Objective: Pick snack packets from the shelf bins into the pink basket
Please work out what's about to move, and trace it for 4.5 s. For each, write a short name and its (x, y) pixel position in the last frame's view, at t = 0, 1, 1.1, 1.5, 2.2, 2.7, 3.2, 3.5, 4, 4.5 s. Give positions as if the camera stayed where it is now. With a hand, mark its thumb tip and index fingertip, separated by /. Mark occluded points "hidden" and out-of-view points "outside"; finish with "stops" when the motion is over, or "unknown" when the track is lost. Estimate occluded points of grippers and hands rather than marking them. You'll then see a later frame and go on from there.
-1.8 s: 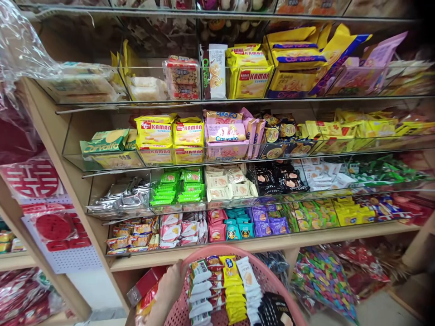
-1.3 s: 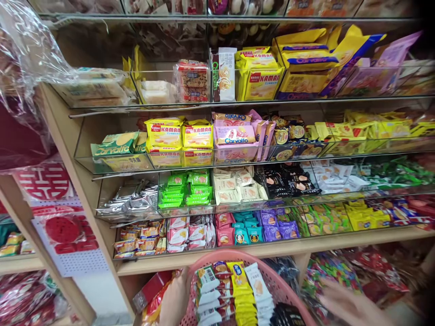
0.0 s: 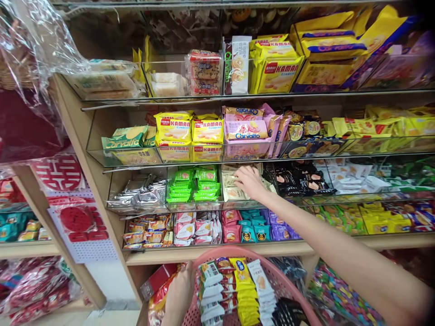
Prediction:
pink perforated basket: (243, 297) outside outside outside outside outside (248, 318) (248, 312) (248, 306) (248, 308)
cream snack packet: (240, 179) outside outside outside outside outside outside outside stops
right hand: (236, 182)/(235, 179) outside unknown

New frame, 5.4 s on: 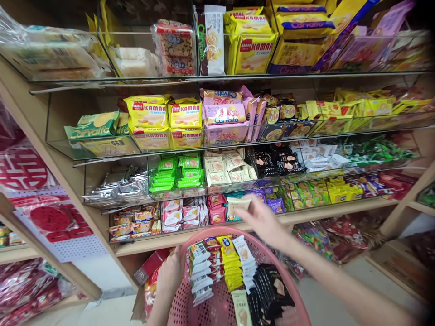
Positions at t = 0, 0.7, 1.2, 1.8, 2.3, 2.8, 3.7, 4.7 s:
pink perforated basket: (234, 285) (235, 297) (235, 295) (235, 295) (235, 297) (236, 297) (234, 277) (232, 271)
cream snack packet: (238, 208) (240, 323) (242, 322) outside (246, 315) (243, 301) hidden (237, 318)
right hand: (238, 212)/(235, 205) (234, 315)/(241, 321) (241, 310)/(245, 313) (244, 313)/(244, 321) (250, 316)/outside outside (232, 314)/(219, 314) (212, 188)/(204, 169)

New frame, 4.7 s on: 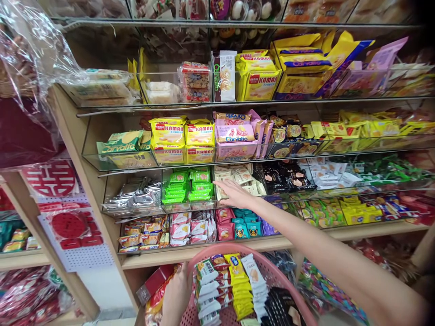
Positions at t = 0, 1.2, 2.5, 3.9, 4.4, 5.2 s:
pink perforated basket: (241, 294) (245, 322) (244, 309) (240, 288) (243, 299) (245, 319)
cream snack packet: (222, 189) outside outside hidden (254, 324) hidden
cream snack packet: hidden hidden hidden (241, 177) (251, 195) outside
right hand: (221, 202)/(214, 183) outside/(221, 312) outside/(241, 323) (249, 177)/(237, 168) (260, 206)/(255, 185) outside/(249, 305)

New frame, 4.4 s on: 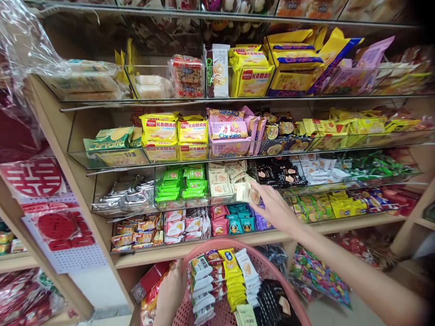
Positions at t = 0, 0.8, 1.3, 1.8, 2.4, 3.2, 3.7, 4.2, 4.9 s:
pink perforated basket: (237, 292) (239, 311) (238, 313) (238, 315) (239, 314) (236, 294) (236, 290) (235, 288) (240, 290)
cream snack packet: (245, 192) outside outside outside (252, 320) (252, 310) stops
right hand: (253, 203)/(248, 182) outside/(243, 298) (254, 322)/(238, 297) outside/(248, 305) outside (245, 179)/(238, 177) (238, 174)/(230, 169) (238, 176)/(229, 169) (240, 169)/(236, 168)

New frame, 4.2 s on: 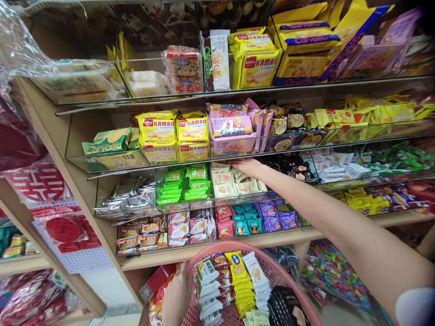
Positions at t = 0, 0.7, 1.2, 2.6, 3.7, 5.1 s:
pink perforated basket: (243, 294) (248, 296) (248, 312) (251, 322) (251, 322) (245, 290)
cream snack packet: hidden (241, 171) (263, 220) outside (265, 317) (262, 314)
right hand: (243, 175)/(233, 168) (246, 168)/(241, 166) (270, 232)/(263, 207) outside/(262, 310) outside (225, 183)/(218, 175)

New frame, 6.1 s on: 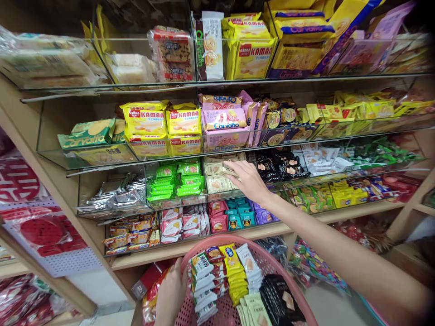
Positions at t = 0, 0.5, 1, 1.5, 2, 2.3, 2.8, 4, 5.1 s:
pink perforated basket: (240, 290) (243, 309) (243, 309) (242, 310) (243, 313) (244, 313) (244, 312) (237, 280) (237, 279)
cream snack packet: (232, 172) (263, 295) (258, 315) (257, 319) (255, 309) (255, 308) (255, 306) (256, 300) (256, 300)
right hand: (228, 177)/(224, 165) (266, 293)/(262, 275) (263, 313)/(255, 286) (272, 320)/(258, 298) outside/(240, 313) outside/(242, 325) outside (244, 171)/(233, 169) (237, 171)/(230, 165)

